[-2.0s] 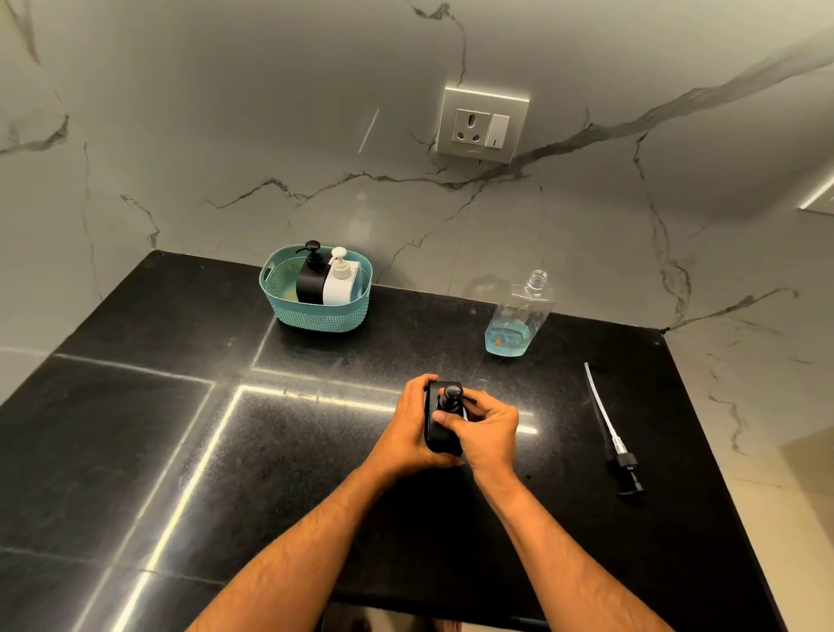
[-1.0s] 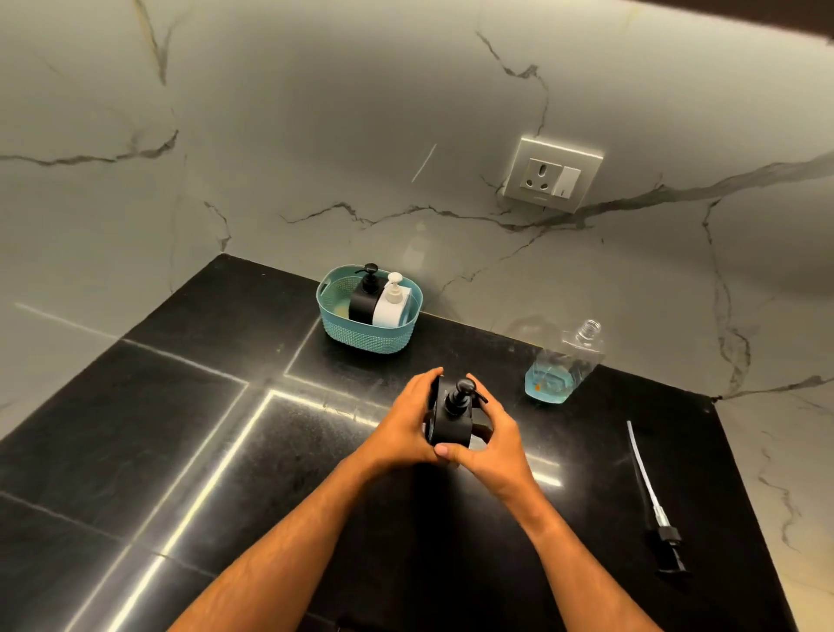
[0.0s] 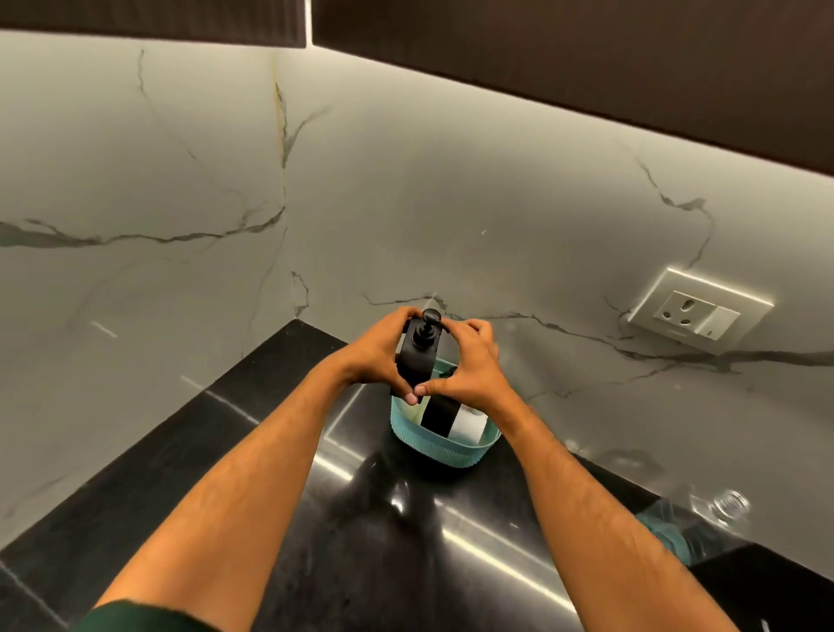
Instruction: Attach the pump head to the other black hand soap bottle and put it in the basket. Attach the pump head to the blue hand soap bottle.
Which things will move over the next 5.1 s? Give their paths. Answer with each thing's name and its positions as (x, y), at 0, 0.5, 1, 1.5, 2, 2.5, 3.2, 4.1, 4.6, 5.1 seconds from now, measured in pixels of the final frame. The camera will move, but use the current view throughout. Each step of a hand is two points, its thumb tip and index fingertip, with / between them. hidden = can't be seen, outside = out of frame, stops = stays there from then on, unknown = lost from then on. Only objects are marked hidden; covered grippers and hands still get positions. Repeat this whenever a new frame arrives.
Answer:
black soap bottle with pump: (417, 354) (425, 378) (424, 388) (414, 393) stops
clear bottle of blue soap: (691, 528) (691, 528) (691, 528) (691, 528) (691, 528) (691, 528) (691, 528) (682, 547) (633, 557) (586, 542)
black pump head with tube: (765, 625) (765, 625) (765, 625) (765, 625) (765, 625) (765, 625) (765, 625) outside outside outside
left hand: (420, 403)/(425, 323) (408, 407)/(427, 355) (413, 416)/(427, 367) (421, 410)/(421, 350) (471, 439)/(455, 357) (630, 586)/(606, 477) (715, 596)/(658, 496) (711, 572)/(681, 514) (661, 586)/(631, 521) (613, 571)/(581, 507)
right hand: (413, 391)/(437, 319) (415, 406)/(441, 364) (423, 407)/(438, 384) (418, 402)/(440, 370) (480, 434)/(505, 379) (645, 584)/(674, 523) outside outside outside outside

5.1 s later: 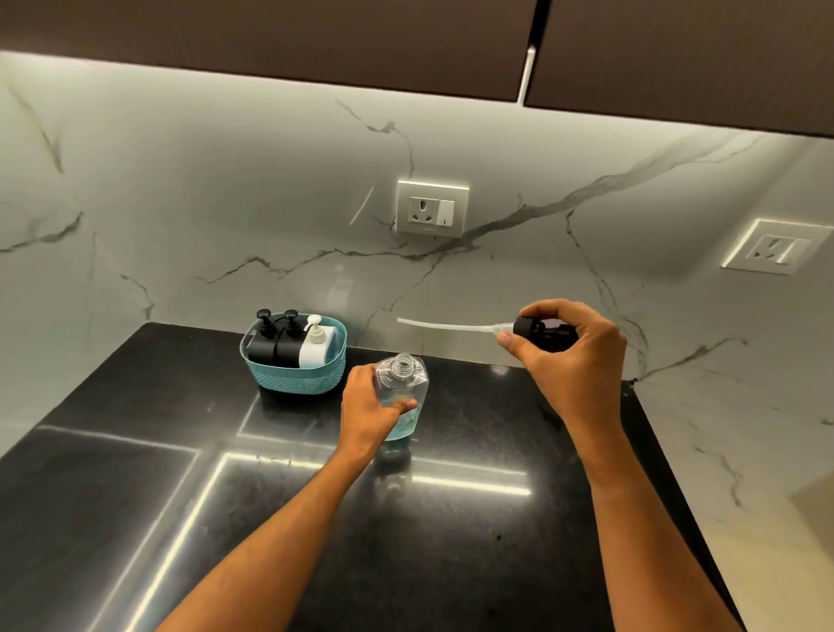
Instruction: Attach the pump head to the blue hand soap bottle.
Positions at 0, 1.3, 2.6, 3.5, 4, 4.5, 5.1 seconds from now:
clear bottle of blue soap: (400, 397) (417, 411) (431, 420) (437, 413) stops
black pump head with tube: (508, 327) (417, 379) (435, 381) (440, 379) (442, 378) (438, 372) (441, 369)
left hand: (416, 407)/(389, 373) (433, 422)/(408, 389) (447, 426)/(425, 391) (451, 422)/(430, 384) (451, 424)/(431, 386) (450, 418)/(427, 380) (451, 415)/(435, 377)
right hand: (499, 334)/(523, 318) (418, 389)/(426, 331) (420, 397)/(438, 355) (437, 393)/(447, 365) (427, 393)/(451, 368) (431, 385)/(438, 354) (432, 380)/(437, 356)

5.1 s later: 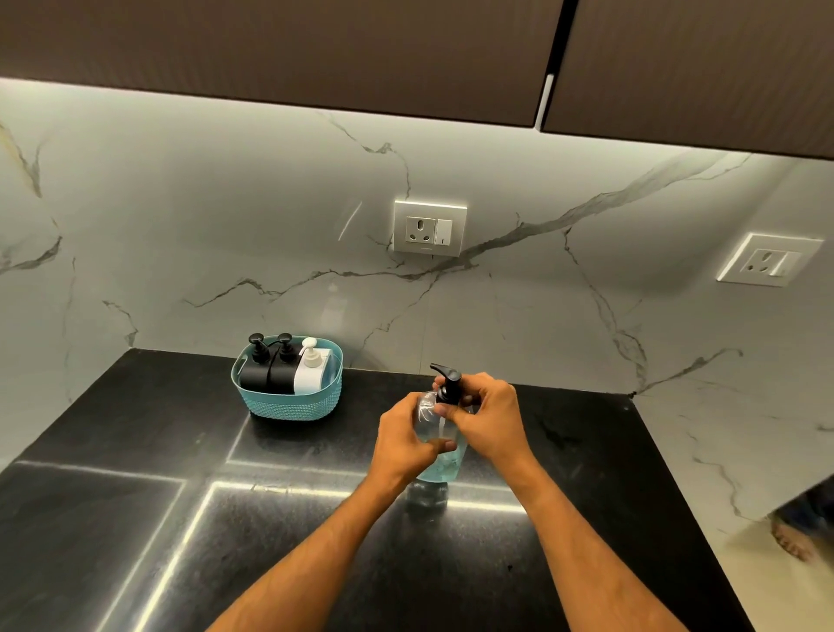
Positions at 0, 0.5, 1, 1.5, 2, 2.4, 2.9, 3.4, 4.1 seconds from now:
clear bottle of blue soap: (440, 438) (449, 430) (452, 421) (476, 408) (500, 386) (503, 379) (505, 364) stops
black pump head with tube: (448, 396) (457, 390) (460, 380) (486, 366) (514, 347) (519, 341) (517, 332) (514, 338) (512, 337)
left hand: (456, 441)/(438, 401) (463, 430)/(446, 393) (470, 424)/(447, 386) (494, 415)/(471, 381) (517, 394)/(497, 362) (521, 388)/(497, 357) (513, 379)/(500, 351) (509, 382)/(496, 348) (506, 376)/(497, 349)
right hand: (437, 406)/(441, 380) (445, 395)/(455, 378) (457, 367)/(455, 354) (482, 358)/(496, 326) (516, 340)/(518, 313) (516, 333)/(528, 321) (510, 331)/(526, 310) (513, 370)/(530, 331) (518, 372)/(526, 336)

